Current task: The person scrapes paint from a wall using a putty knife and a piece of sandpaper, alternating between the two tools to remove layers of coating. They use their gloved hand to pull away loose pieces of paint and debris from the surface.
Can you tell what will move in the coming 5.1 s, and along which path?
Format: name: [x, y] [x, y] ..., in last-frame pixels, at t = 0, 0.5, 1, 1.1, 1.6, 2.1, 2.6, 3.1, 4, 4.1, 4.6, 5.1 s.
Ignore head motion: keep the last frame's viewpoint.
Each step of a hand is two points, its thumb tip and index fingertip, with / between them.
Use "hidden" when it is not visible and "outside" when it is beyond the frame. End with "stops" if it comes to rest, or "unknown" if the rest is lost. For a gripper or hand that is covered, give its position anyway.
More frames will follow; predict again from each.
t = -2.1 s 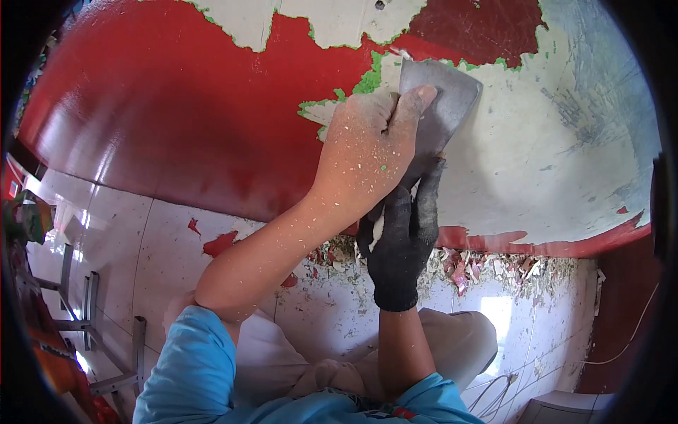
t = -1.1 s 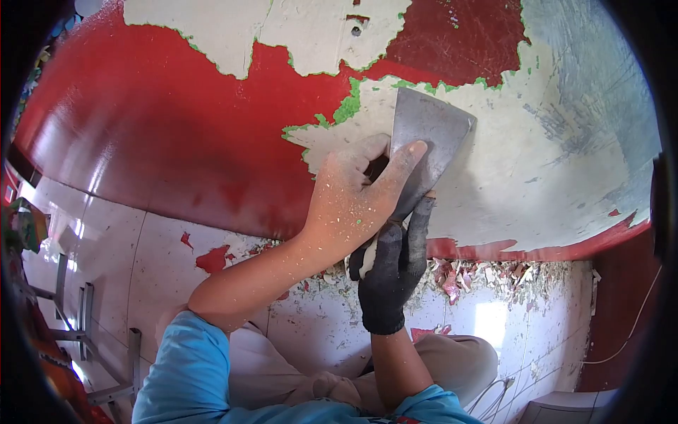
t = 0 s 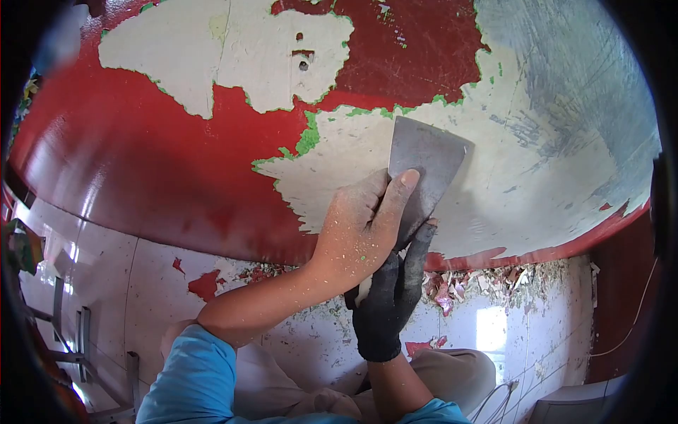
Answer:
metal putty knife: [417, 191] [427, 179] [426, 179] [427, 190] [430, 188] [429, 176] [433, 163] [409, 195] [413, 180] [411, 191] [402, 185] [393, 216]
left hand: [409, 173]/[396, 203] [419, 165]/[421, 199] [426, 148]/[426, 188] [418, 149]/[414, 197] [427, 151]/[422, 199] [424, 141]/[418, 187] [428, 116]/[423, 169] [402, 153]/[397, 205] [412, 143]/[394, 193] [406, 159]/[387, 199] [403, 151]/[387, 195] [366, 127]/[391, 169]
right hand: [390, 256]/[427, 223] [394, 254]/[430, 215] [386, 260]/[412, 230] [383, 262]/[397, 249] [404, 260]/[436, 222] [400, 252]/[434, 214] [403, 242]/[437, 202] [370, 268]/[405, 231] [378, 260]/[406, 223] [381, 262]/[408, 225] [368, 255]/[399, 219] [361, 272]/[391, 234]

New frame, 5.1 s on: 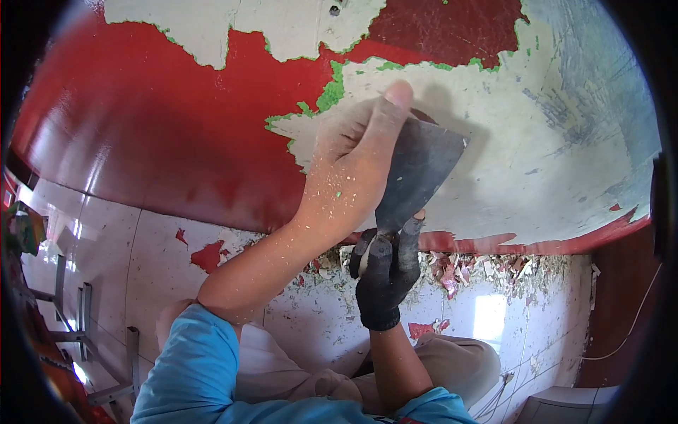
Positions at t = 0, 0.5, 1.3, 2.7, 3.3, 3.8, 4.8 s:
metal putty knife: [413, 185] [429, 159] [456, 146] [469, 155] [494, 159] [504, 148] [519, 163]
dark red sandpaper piece: [420, 118] hidden hidden hidden hidden hidden [494, 191]
left hand: [398, 80]/[419, 131] [433, 126]/[434, 151] [455, 114]/[450, 145] [472, 147]/[470, 159] [498, 136]/[494, 173] [509, 121]/[513, 156] [519, 115]/[507, 158]
right hand: [376, 244]/[409, 205] [382, 233]/[431, 189] [425, 229]/[452, 188] [435, 227]/[463, 187] [460, 233]/[469, 210] [487, 222]/[503, 187] [499, 243]/[528, 190]

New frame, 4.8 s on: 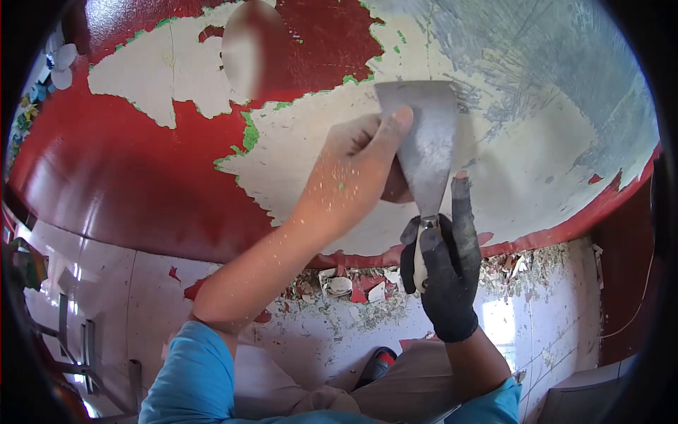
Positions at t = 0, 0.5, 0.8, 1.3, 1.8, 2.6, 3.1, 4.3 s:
metal putty knife: [426, 156] [428, 137] [426, 136] [423, 137] [412, 141] [425, 122] [432, 78] [414, 149]
dark red sandpaper piece: [397, 188] [402, 181] [398, 182] [396, 182] [385, 187] [403, 170] [401, 130] [393, 195]
left hand: [403, 111]/[409, 155] [411, 92]/[406, 142] [412, 94]/[402, 138] [410, 87]/[390, 127] [395, 95]/[392, 145] [410, 80]/[410, 115] [393, 15]/[392, 84] [395, 117]/[398, 169]
right hand: [425, 238]/[454, 181] [421, 215]/[442, 160] [413, 211]/[441, 164] [415, 214]/[439, 166] [402, 220]/[427, 168] [419, 206]/[452, 145] [411, 176]/[442, 95] [409, 229]/[431, 179]

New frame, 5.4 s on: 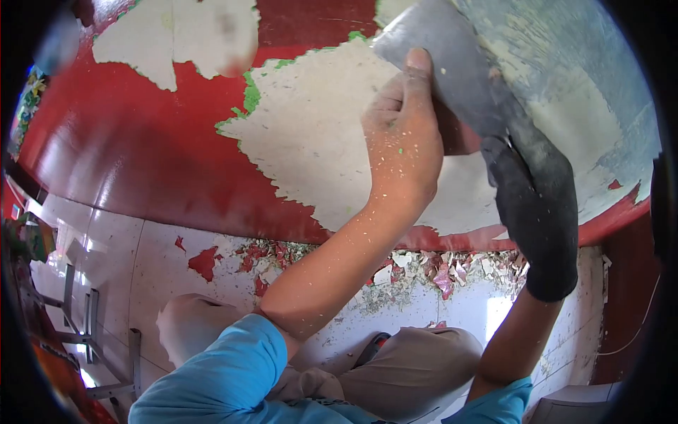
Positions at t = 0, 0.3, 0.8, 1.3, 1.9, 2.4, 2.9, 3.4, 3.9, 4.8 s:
metal putty knife: [458, 85] [448, 84] [452, 91] [425, 109] [405, 120] [351, 57] [414, 124] [421, 119] [392, 71] [427, 120]
dark red sandpaper piece: [454, 135] [444, 136] [451, 145] [405, 153] [368, 159] [310, 103] [374, 164] [388, 169] [360, 126] [388, 144]
left hand: [420, 55]/[442, 82] [400, 56]/[438, 98] [399, 66]/[433, 103] [376, 64]/[410, 106] [378, 67]/[395, 116] [306, 6]/[321, 30] [397, 93]/[401, 134] [400, 88]/[392, 137] [370, 44]/[379, 63] [402, 80]/[400, 121]
right hand: [496, 143]/[495, 89] [489, 152]/[488, 91] [494, 156]/[490, 93] [449, 213]/[466, 165] [391, 224]/[412, 187] [350, 165]/[375, 121] [406, 214]/[432, 167] [407, 213]/[437, 170] [376, 174]/[408, 124] [419, 209]/[450, 158]

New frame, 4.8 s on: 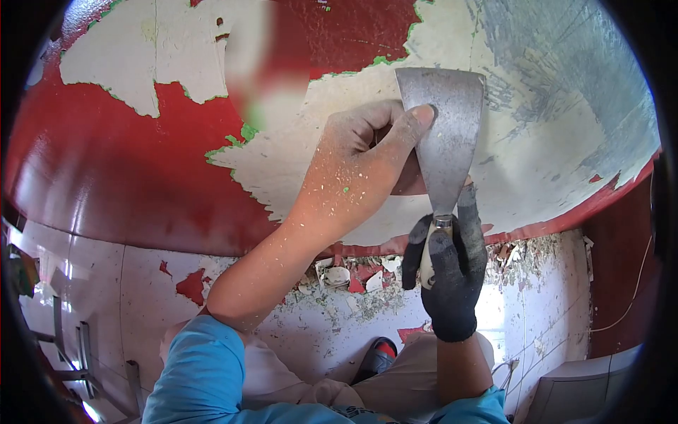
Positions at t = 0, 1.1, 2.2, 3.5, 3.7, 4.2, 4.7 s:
metal putty knife: [443, 148] [406, 153] [402, 152] [399, 152] [405, 151] [401, 147] [399, 151]
dark red sandpaper piece: [409, 178] [368, 190] hidden [364, 188] [367, 196] [369, 196] [360, 192]
left hand: [423, 110]/[420, 153] [377, 119]/[383, 152] [378, 107]/[382, 158] [376, 99]/[385, 142] [378, 98]/[381, 150] [377, 110]/[377, 157] [381, 102]/[376, 149]
right hand: [433, 235]/[458, 181] [391, 247]/[427, 188] [382, 236]/[415, 188] [383, 232]/[413, 186] [382, 239]/[414, 191] [378, 238]/[408, 191] [375, 237]/[411, 189]

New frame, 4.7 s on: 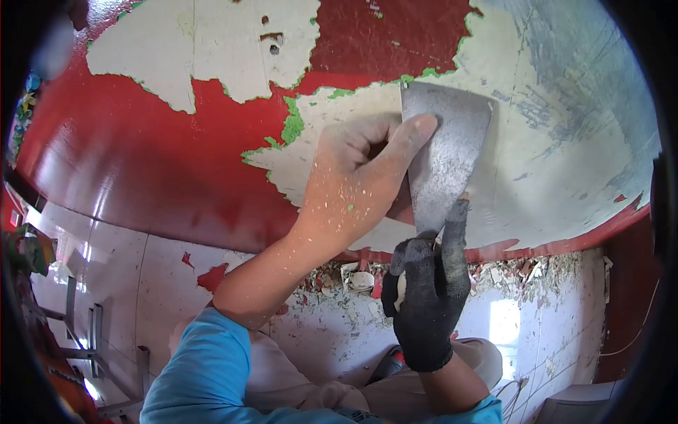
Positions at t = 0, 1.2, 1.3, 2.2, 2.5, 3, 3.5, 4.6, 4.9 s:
metal putty knife: [441, 164] [454, 162] [448, 164] [434, 194] [468, 180] [412, 169] [412, 161] [406, 193] [404, 182]
dark red sandpaper piece: [402, 204] [418, 200] [414, 198] [377, 192] [414, 209] hidden hidden hidden hidden
left hand: [428, 114]/[420, 161] [444, 109]/[436, 149] [441, 98]/[439, 141] [378, 111]/[401, 133] [415, 134]/[428, 187] [391, 133]/[411, 162] [389, 121]/[401, 163] [336, 113]/[375, 134] [369, 138]/[392, 151]
right hand: [410, 249]/[448, 202] [438, 239]/[467, 191] [435, 244]/[458, 193] [426, 268]/[453, 213] [469, 253]/[489, 199] [391, 258]/[432, 197] [380, 248]/[417, 200] [381, 264]/[418, 210] [391, 257]/[432, 202]

